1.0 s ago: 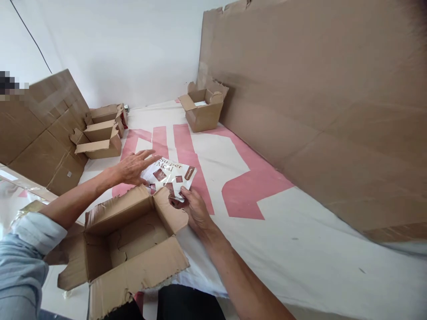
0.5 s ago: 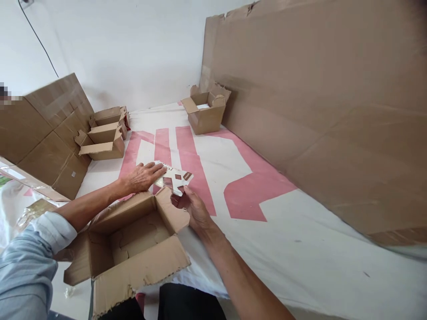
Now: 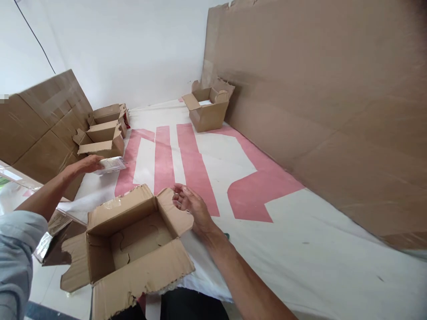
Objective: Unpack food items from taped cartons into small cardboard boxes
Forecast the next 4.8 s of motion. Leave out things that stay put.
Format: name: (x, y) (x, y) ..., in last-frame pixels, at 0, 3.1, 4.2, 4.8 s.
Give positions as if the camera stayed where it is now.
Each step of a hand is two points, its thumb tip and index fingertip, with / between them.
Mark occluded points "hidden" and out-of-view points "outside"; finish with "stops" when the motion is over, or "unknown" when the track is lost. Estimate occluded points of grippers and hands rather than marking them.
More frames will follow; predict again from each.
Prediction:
white Super Meal pouch: (110, 165) (104, 145) hidden hidden
open cardboard box with torn flaps: (132, 242) (132, 242) (101, 166) (100, 151)
left hand: (104, 168)/(105, 168) (113, 155)/(109, 149) (94, 177)/(100, 176) (94, 162)/(94, 158)
right hand: (181, 185)/(175, 187) (174, 192)/(171, 192) (170, 193)/(169, 196) (170, 193)/(169, 196)

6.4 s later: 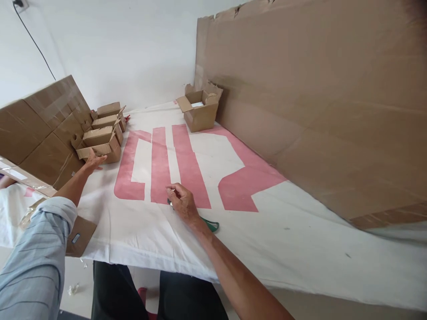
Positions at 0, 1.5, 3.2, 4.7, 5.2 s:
small taped cardboard carton: (75, 233) (75, 246) (145, 228) (112, 257) (112, 256)
green utility knife: (204, 222) (204, 222) hidden (125, 227) (112, 225)
left hand: (113, 152)/(105, 149) (62, 228)/(59, 225) (106, 245)/(111, 233) (104, 249)/(108, 229) (104, 248)/(107, 226)
right hand: (167, 189)/(165, 191) (168, 197)/(168, 197) (178, 216)/(179, 215) (125, 230)/(128, 231) (108, 231)/(125, 228)

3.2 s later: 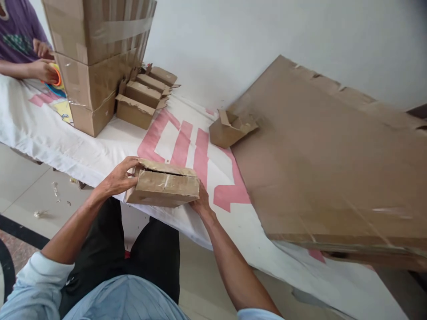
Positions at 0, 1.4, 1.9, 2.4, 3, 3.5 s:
green utility knife: hidden (193, 170) (181, 164) (213, 170) (248, 176) (214, 191)
left hand: (139, 180)/(147, 173) (143, 181)/(148, 168) (142, 181)/(147, 166) (147, 180)/(146, 165) stops
right hand: (183, 188)/(183, 187) (189, 172)/(179, 176) (170, 167)/(177, 172) unknown

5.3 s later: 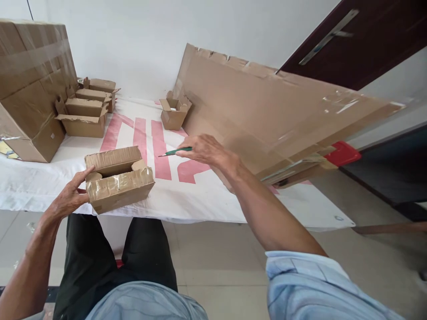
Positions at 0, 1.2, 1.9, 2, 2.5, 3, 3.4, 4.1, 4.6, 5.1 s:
small taped cardboard carton: (119, 181) (113, 185) (107, 184) (107, 186) (103, 185) stops
left hand: (99, 192)/(97, 167) (90, 203)/(84, 166) (92, 191)/(94, 177) (94, 191)/(95, 177) (74, 184)/(72, 172) (81, 197)/(74, 178) (91, 208)/(82, 171) (94, 210)/(81, 172) stops

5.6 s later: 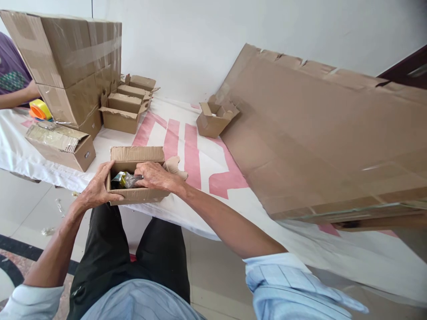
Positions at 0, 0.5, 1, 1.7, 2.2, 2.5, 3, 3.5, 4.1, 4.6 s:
small taped cardboard carton: (137, 179) (137, 180) (139, 181) (152, 192) stops
green and clear snack bag: (129, 180) (129, 179) (152, 145) (147, 133) (143, 137) (142, 133) (140, 123) (139, 125) (142, 123) (164, 65)
left hand: (125, 198)/(116, 160) (125, 197)/(116, 160) (122, 194)/(115, 155) (142, 161)/(134, 144) (137, 158)/(129, 142) (137, 158)/(128, 139) (135, 149)/(128, 134) (136, 151)/(128, 137) (134, 150)/(128, 137) (149, 109)/(135, 92)
right hand: (136, 183)/(138, 184) (137, 176)/(140, 184) (169, 139)/(166, 145) (171, 130)/(162, 136) (150, 142)/(146, 140) (150, 142)/(149, 136) (148, 132)/(148, 133) (147, 132)/(148, 136) (148, 131)/(147, 136) (174, 102)/(164, 94)

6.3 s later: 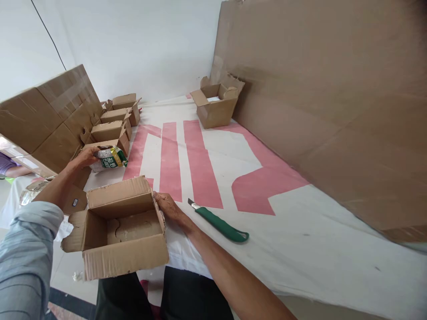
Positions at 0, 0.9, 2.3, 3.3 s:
small taped cardboard carton: (124, 228) (124, 231) (102, 161) (106, 146)
left hand: (100, 160)/(102, 157) (120, 207)/(119, 200) (98, 174)/(101, 170) (108, 157)/(108, 150)
right hand: (150, 191)/(154, 207) (152, 192)/(156, 206) (164, 181)/(159, 186) (162, 182)/(156, 188)

